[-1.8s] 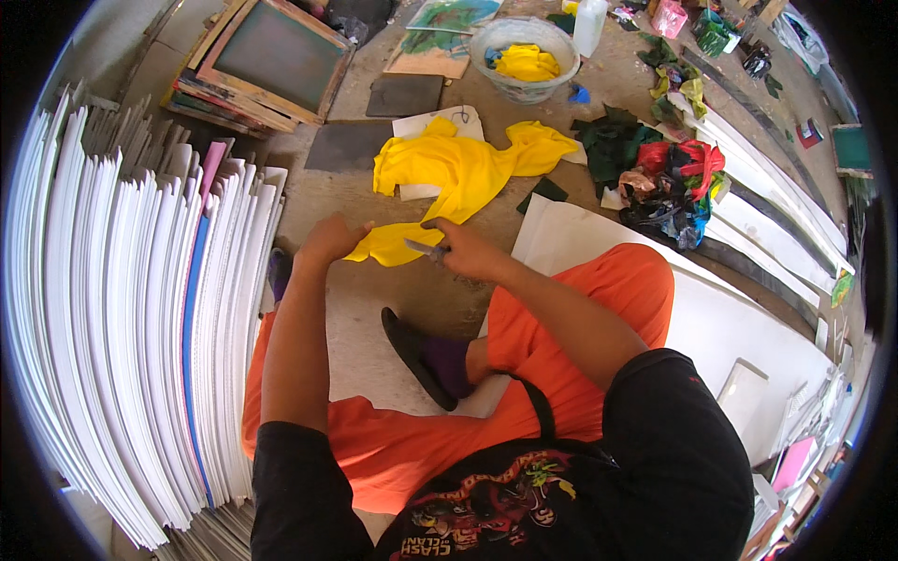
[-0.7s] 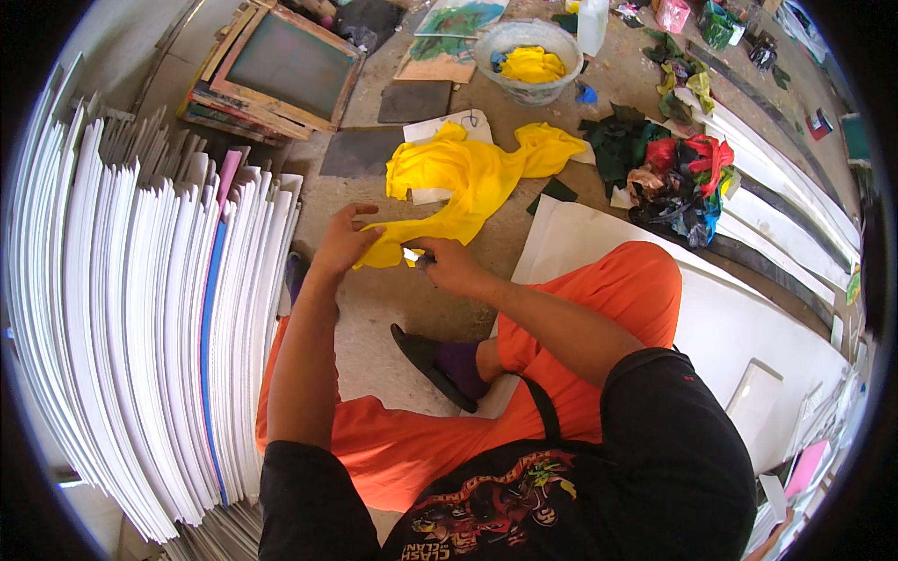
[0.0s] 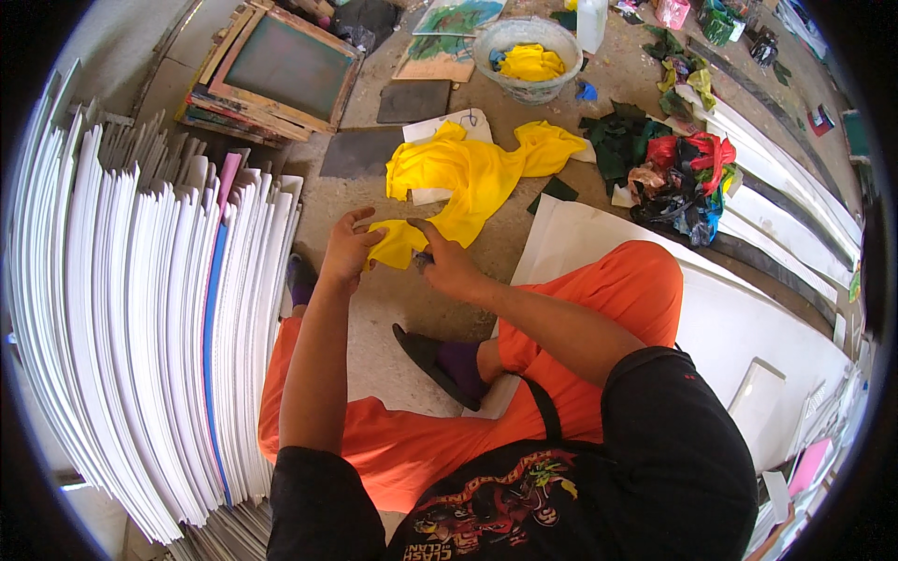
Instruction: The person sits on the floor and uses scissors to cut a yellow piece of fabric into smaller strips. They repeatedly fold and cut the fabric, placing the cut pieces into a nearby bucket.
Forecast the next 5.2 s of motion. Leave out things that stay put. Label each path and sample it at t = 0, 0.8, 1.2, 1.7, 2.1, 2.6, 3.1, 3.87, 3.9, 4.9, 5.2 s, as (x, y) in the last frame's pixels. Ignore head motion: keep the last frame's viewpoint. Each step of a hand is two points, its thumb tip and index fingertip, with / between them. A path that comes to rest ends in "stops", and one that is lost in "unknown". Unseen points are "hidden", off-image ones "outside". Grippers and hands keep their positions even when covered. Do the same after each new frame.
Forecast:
blue-handled cutter knife: (425, 262) (431, 252) (443, 254) (468, 221) (439, 252) (433, 254) (424, 260) (458, 274) (459, 273) (472, 237) (456, 252)
left hand: (384, 230)/(374, 212) (407, 237)/(399, 230) (410, 257)/(414, 257) (400, 277)/(394, 267) (349, 270)/(323, 270) (361, 235)/(358, 219) (366, 231)/(374, 223) (384, 241)/(381, 233) (386, 243)/(383, 235) (417, 263)/(430, 258) (409, 260)/(415, 261)
right hand: (424, 261)/(414, 225) (426, 257)/(414, 237) (431, 254)/(420, 228) (455, 218)/(449, 191) (440, 256)/(423, 232) (431, 261)/(419, 240) (426, 261)/(413, 234) (423, 237)/(425, 243) (423, 237)/(424, 243) (468, 243)/(473, 236) (467, 258)/(463, 250)

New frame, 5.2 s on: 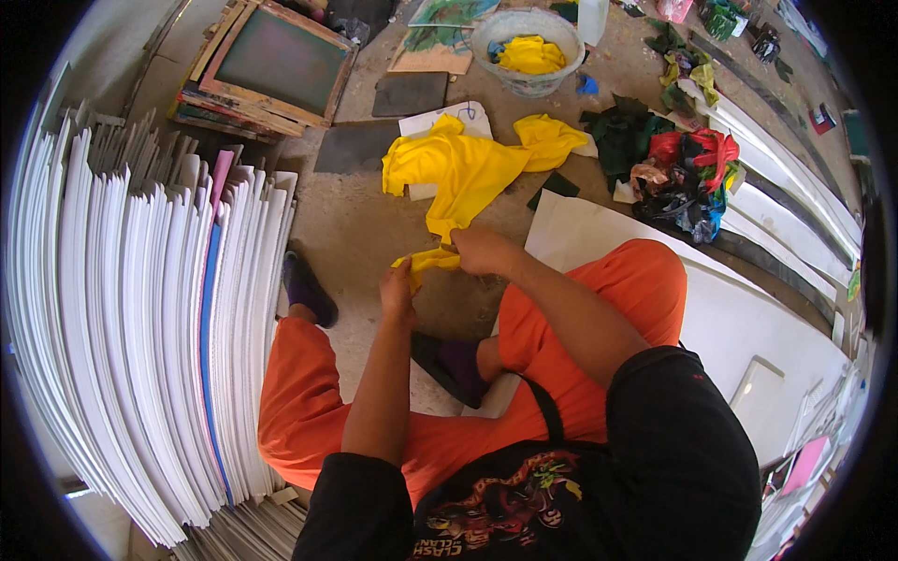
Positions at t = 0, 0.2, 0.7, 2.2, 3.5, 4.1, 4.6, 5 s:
blue-handled cutter knife: (455, 250) (435, 267) (429, 271) (428, 263) (425, 271) (433, 271) stops
left hand: (407, 258)/(412, 258) (386, 250)/(392, 248) (384, 250)/(400, 253) (365, 221)/(364, 206) (379, 262)/(395, 270) (384, 278)/(400, 279) (387, 273)/(382, 270) (397, 259)/(415, 254)
right hand: (466, 256)/(462, 247) (447, 275)/(441, 261) (426, 270)/(419, 243) (430, 268)/(414, 232) (423, 276)/(412, 253) (431, 270)/(418, 247) (423, 275)/(408, 248) (429, 267)/(415, 235)

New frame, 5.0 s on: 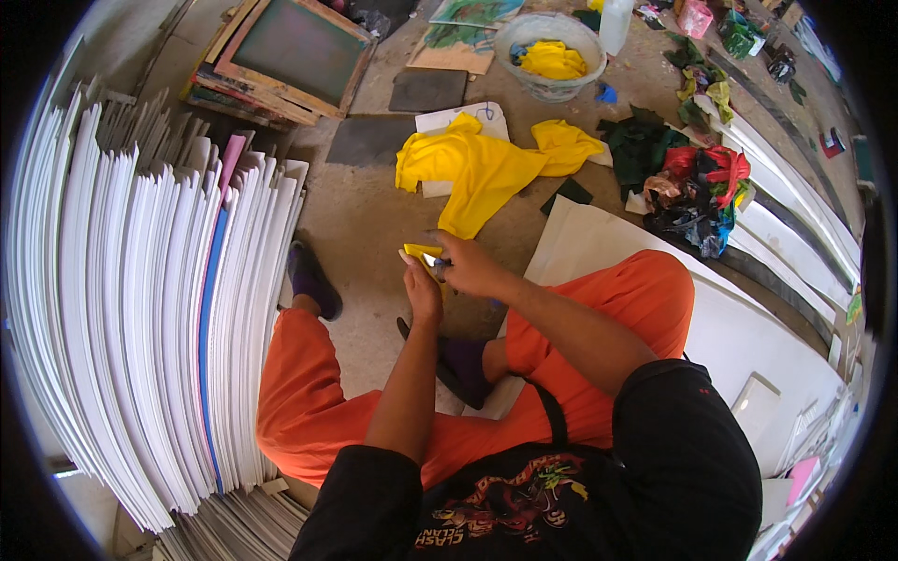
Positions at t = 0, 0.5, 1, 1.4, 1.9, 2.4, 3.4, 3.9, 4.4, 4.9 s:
blue-handled cutter knife: (442, 264) (486, 217) (472, 225) (471, 256) (476, 223) (488, 202) (481, 208) (443, 267) (465, 275) (475, 272)
left hand: (408, 256)/(425, 252) (395, 253)/(406, 273) (398, 241)/(421, 243) (383, 234)/(401, 231) (424, 251)/(453, 259) (422, 232)/(437, 234) (411, 218)/(414, 221) (409, 213)/(412, 215) (418, 229)/(421, 230) (424, 229)/(449, 229)
right hand: (439, 265)/(427, 232) (471, 219)/(471, 188) (448, 231)/(451, 227) (448, 256)/(447, 238) (457, 222)/(455, 217) (470, 214)/(462, 206) (468, 212)/(473, 193) (442, 267)/(444, 218) (453, 252)/(446, 208) (456, 246)/(446, 207)

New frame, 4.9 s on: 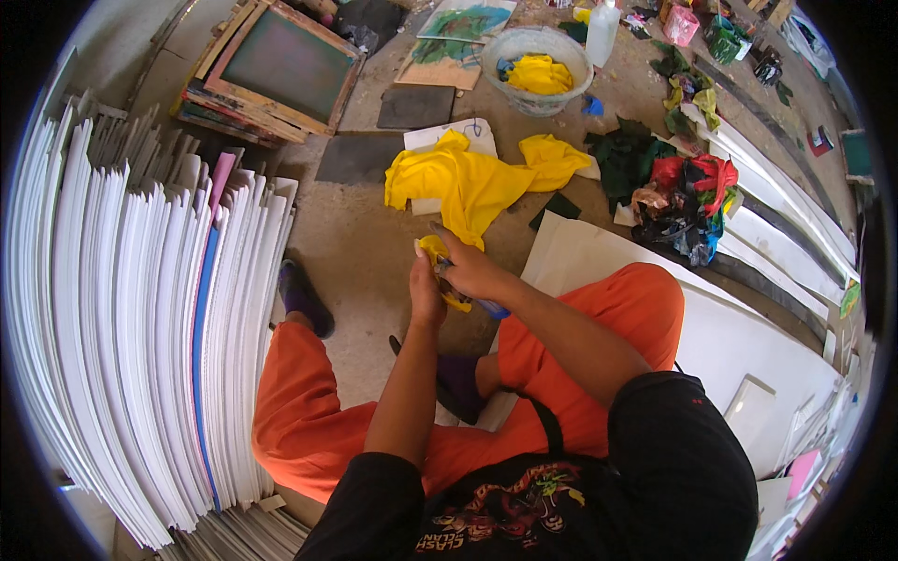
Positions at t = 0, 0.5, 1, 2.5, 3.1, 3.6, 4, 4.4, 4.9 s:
large yellow fabric: (470, 185) (467, 184) (465, 185) (482, 176) (444, 170) (434, 195) (416, 201) (408, 176) (438, 198)
blue-handled cutter knife: (466, 289) (474, 281) (487, 274) (525, 165) (474, 199) (471, 163) (485, 187) (481, 123) (515, 180)
left hand: (415, 248)/(439, 247) (436, 249)/(445, 259) (437, 257)/(445, 269) (451, 196)/(455, 197) (420, 166)/(431, 174) (392, 176)/(403, 187) (357, 186)/(370, 191) (322, 183)/(339, 183) (356, 197)/(368, 198)
right hand: (446, 265)/(436, 225) (451, 264)/(439, 228) (458, 262)/(447, 221) (510, 131)/(516, 134) (448, 175)/(450, 173) (439, 182)/(447, 165) (455, 203)/(466, 188) (441, 155)/(453, 128) (501, 199)/(512, 181)

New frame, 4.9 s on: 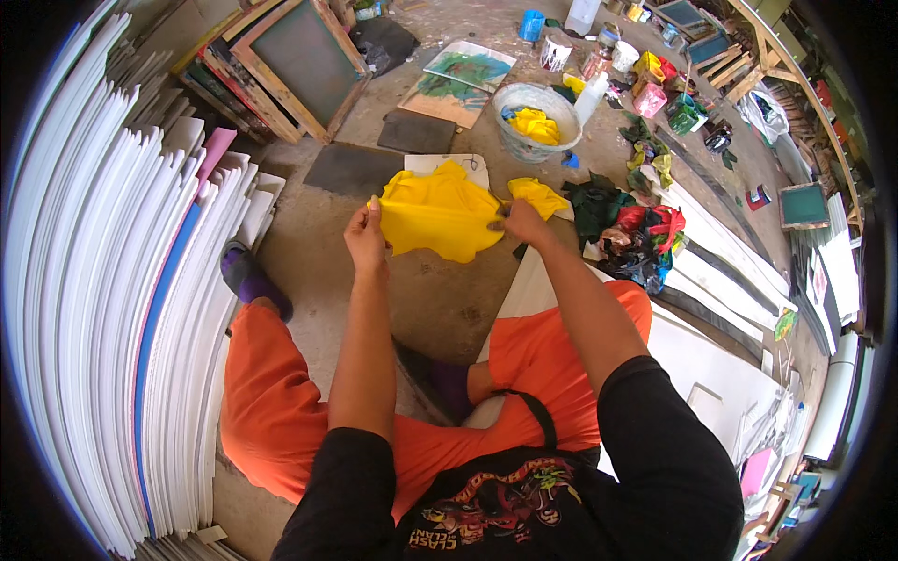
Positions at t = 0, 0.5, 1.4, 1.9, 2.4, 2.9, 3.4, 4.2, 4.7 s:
large yellow fabric: (443, 216) (456, 206) (467, 215) (467, 215) (471, 216) (471, 211) (474, 211) (468, 213) (466, 211)
blue-handled cutter knife: (507, 212) (479, 253) (434, 319) (433, 302) (425, 322) (426, 311) (427, 319) (440, 306) (432, 313)
left hand: (374, 199)/(383, 204) (377, 231)/(396, 239) (405, 291)/(403, 300) (411, 302)/(408, 296) (414, 296)/(422, 303) (413, 288)/(422, 292) (409, 293)/(417, 295) (410, 297)/(405, 298) (409, 299)/(405, 302)
right hand: (494, 226)/(503, 213) (501, 243)/(500, 230) (440, 325)/(433, 309) (426, 312)/(428, 299) (423, 328)/(418, 313) (421, 317)/(419, 304) (416, 324)/(418, 312) (448, 312)/(446, 307) (440, 323)/(430, 298)

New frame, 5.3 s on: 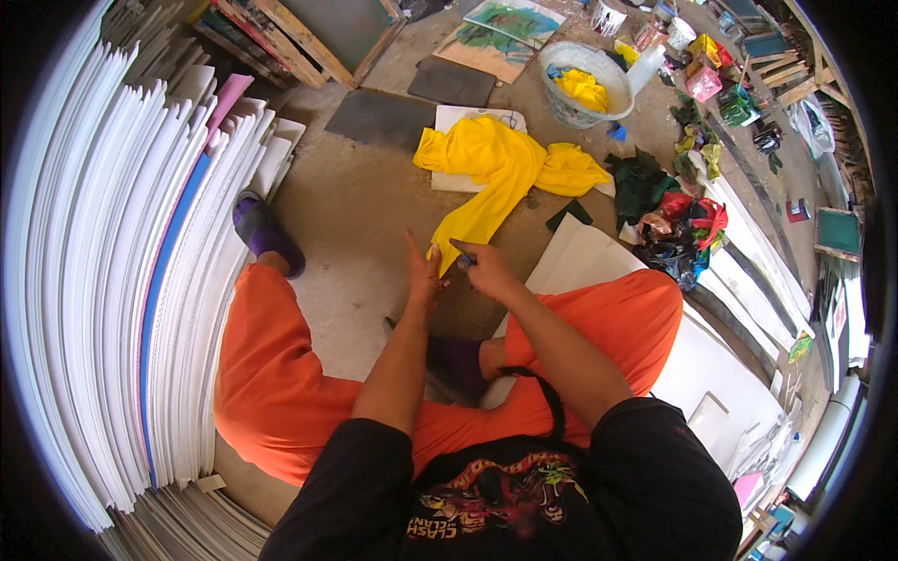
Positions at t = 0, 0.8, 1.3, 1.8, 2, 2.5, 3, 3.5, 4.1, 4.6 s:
blue-handled cutter knife: (464, 262) (506, 256) (500, 243) (424, 266) (427, 253) (444, 255) (433, 258) (455, 263) (487, 253) (502, 219)
left hand: (440, 242)/(423, 235) (477, 249)/(473, 252) (432, 250)/(423, 220) (412, 259)/(399, 217) (419, 261)/(402, 219) (400, 226)/(406, 236) (395, 249)/(399, 251) (418, 228)/(438, 245) (405, 223)/(422, 242) (415, 215)/(425, 227)
right hand: (470, 264)/(453, 243) (499, 253)/(489, 231) (498, 245)/(490, 222) (432, 274)/(429, 234) (430, 256)/(425, 222) (444, 260)/(435, 237) (434, 260)/(427, 236) (457, 267)/(448, 241) (477, 257)/(478, 228) (489, 231)/(491, 218)

